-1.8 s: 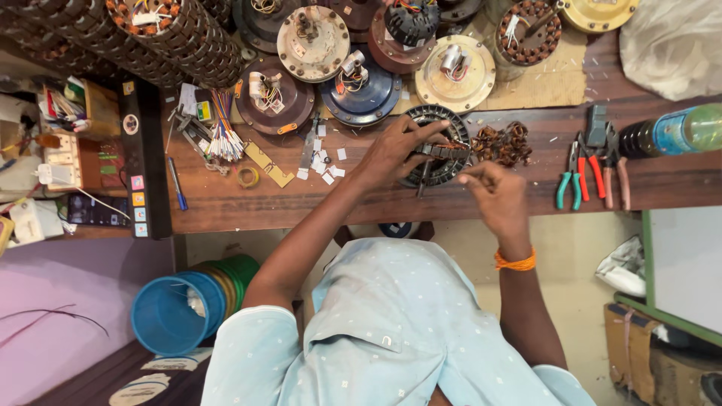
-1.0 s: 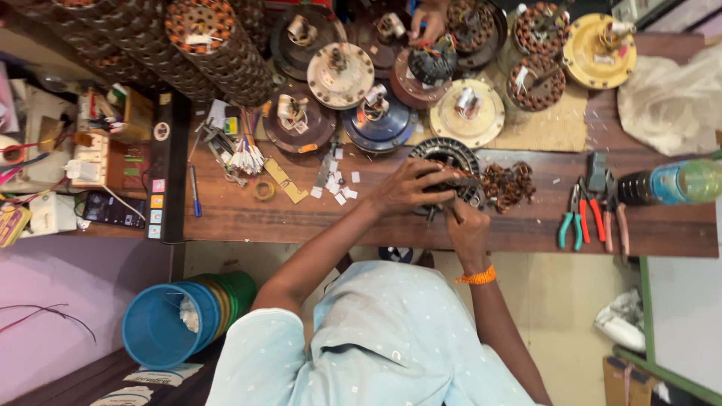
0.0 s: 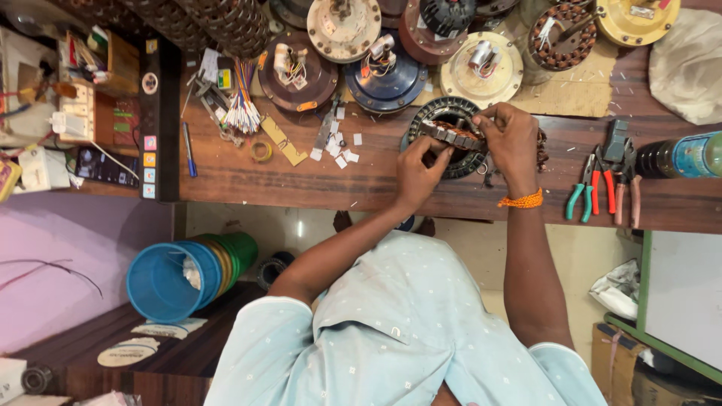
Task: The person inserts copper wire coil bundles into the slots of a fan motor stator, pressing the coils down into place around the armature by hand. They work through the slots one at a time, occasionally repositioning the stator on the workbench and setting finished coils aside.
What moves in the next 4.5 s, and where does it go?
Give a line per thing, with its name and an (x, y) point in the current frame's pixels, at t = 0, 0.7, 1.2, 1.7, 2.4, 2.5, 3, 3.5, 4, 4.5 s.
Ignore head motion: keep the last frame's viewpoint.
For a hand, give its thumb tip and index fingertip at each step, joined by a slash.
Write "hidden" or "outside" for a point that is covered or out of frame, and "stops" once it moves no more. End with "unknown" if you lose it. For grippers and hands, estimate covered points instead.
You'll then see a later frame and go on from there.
fan stator with copper coils and shaft: (453, 135) (464, 143) (468, 141) (459, 133) (459, 129) (466, 132) (475, 133) (473, 134) (471, 137) (457, 132)
left hand: (450, 150)/(440, 150) (452, 151)/(467, 128) (450, 164)/(465, 157) (461, 146)/(455, 149) (457, 141)/(449, 141) (464, 149)/(464, 134) (468, 144)/(482, 108) (469, 145)/(479, 118) (455, 160)/(466, 152) (462, 148)/(454, 147)
right hand: (479, 119)/(482, 119) (467, 167)/(471, 165) (461, 174)/(463, 168) (475, 123)/(482, 120) (484, 104)/(489, 102) (493, 112)/(497, 110) (491, 161)/(495, 157) (478, 166)/(478, 165) (455, 169)/(456, 164) (474, 122)/(478, 119)

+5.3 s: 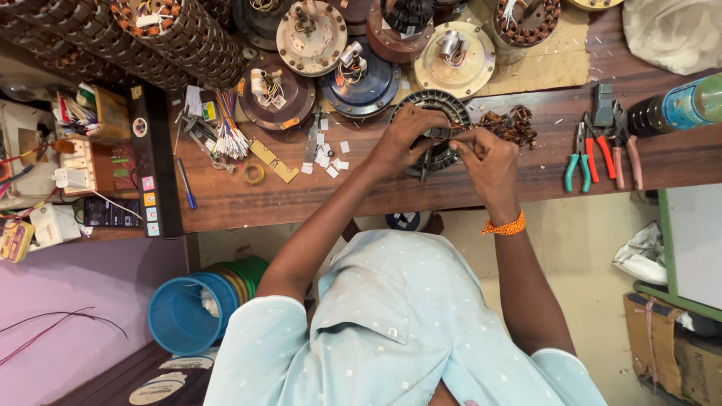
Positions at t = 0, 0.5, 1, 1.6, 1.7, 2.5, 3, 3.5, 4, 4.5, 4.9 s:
fan stator with copper coils and shaft: (440, 133) (442, 133) (429, 130) (430, 127) (431, 127) (442, 133) (441, 135) (440, 134) (439, 125) (440, 110) (433, 121)
left hand: (438, 145)/(447, 122) (431, 154)/(447, 144) (430, 144)/(425, 145) (435, 143)/(426, 144) (434, 144)/(426, 144) (439, 145)/(449, 101) (437, 148)/(445, 121) (431, 160)/(444, 149) (431, 161)/(442, 141) (440, 134)/(433, 129) (438, 144)/(430, 140)
right hand: (453, 142)/(459, 137) (440, 154)/(438, 150) (443, 138)/(448, 133) (449, 106)/(450, 106) (448, 103)/(450, 104) (478, 144)/(476, 137) (456, 164)/(454, 158) (438, 161)/(435, 157) (443, 162)/(444, 153) (470, 111)/(470, 103) (463, 110)/(469, 109)

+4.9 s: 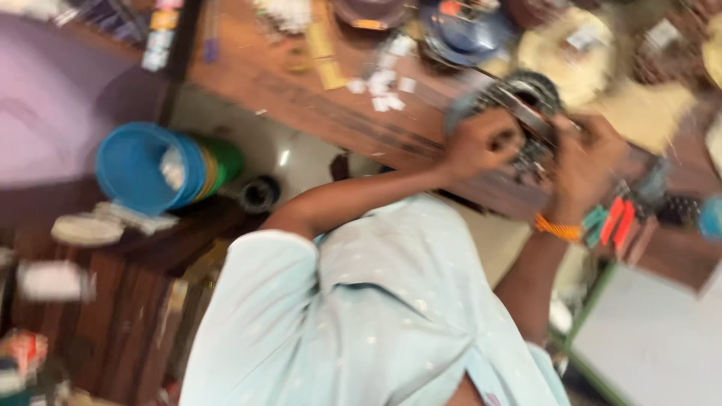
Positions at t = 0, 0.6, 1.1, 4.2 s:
fan stator with copper coils and shaft: (523, 114) (528, 123) (530, 134) (517, 128)
left hand: (518, 141)/(512, 132) (518, 153)/(528, 139) (514, 147)/(563, 101) (186, 10)/outside
right hand: (557, 120)/(563, 122) (562, 113)/(564, 115) (534, 161)/(537, 158) unknown

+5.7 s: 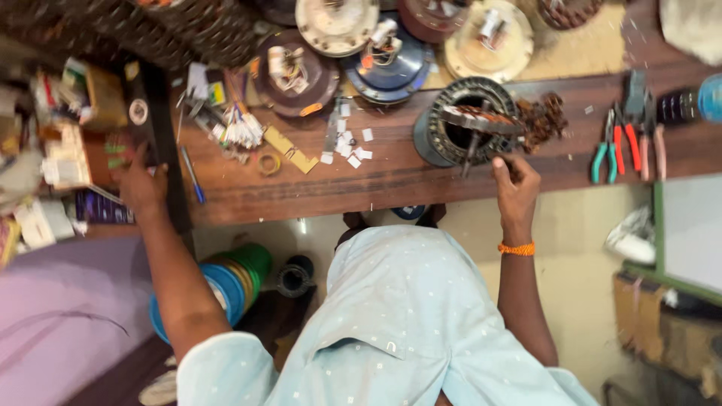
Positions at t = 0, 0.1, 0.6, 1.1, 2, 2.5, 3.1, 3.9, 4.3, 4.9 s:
left hand: (173, 157)/(143, 124) (170, 156)/(139, 124) (224, 146)/(208, 126) (460, 160)/(487, 138) (472, 136)/(465, 138) (470, 137)/(494, 92) (461, 145)/(489, 137) (474, 131)/(466, 133) (480, 137)/(505, 100) (477, 136)/(496, 109)
right hand: (496, 159)/(495, 161) (499, 160)/(494, 157) (502, 155)/(501, 149) (485, 155)/(485, 144) (491, 94)/(492, 90) (508, 125)/(509, 121) (484, 147)/(483, 143) (488, 100)/(492, 95) (509, 117)/(511, 115) (488, 145)/(488, 144)

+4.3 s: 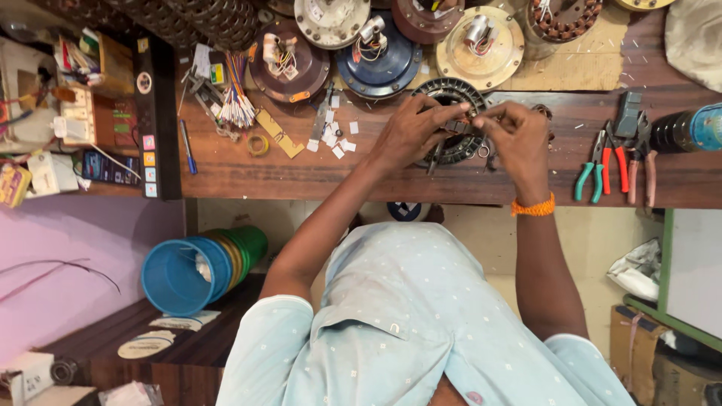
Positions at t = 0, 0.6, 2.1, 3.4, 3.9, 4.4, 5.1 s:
left hand: (449, 138)/(466, 102) (447, 137)/(461, 111) (447, 139)/(445, 118) (448, 140)/(443, 139) (445, 133)/(438, 136) (454, 141)/(467, 110) (449, 137)/(459, 116)
right hand: (478, 121)/(481, 119) (456, 146)/(455, 145) (477, 110)/(479, 108) (461, 148)/(465, 143) (455, 104)/(457, 104) (477, 116)/(481, 115) (462, 141)/(470, 132)

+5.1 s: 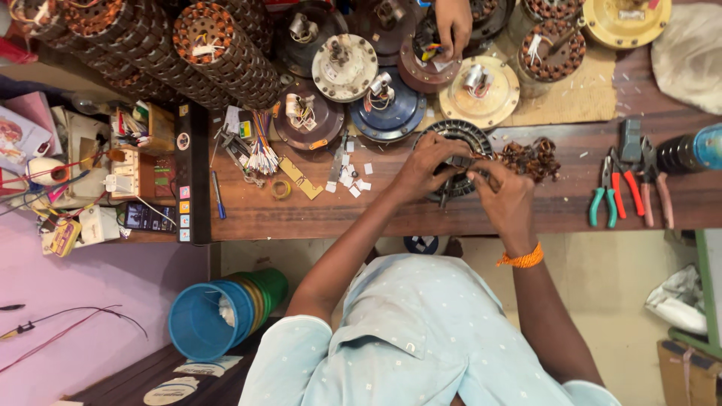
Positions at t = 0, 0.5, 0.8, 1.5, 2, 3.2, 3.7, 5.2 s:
left hand: (459, 173)/(466, 153) (459, 168)/(464, 151) (456, 166)/(466, 148) (443, 192)/(467, 170) (444, 208)/(458, 173) (438, 193)/(450, 186) (447, 183)/(445, 177) (454, 176)/(461, 155)
right hand: (471, 176)/(478, 167) (465, 182)/(470, 171) (459, 178)/(464, 168) (461, 187)/(460, 182) (451, 186)/(454, 177) (458, 203)/(460, 194) (467, 168)/(473, 164) (464, 183)/(468, 178)

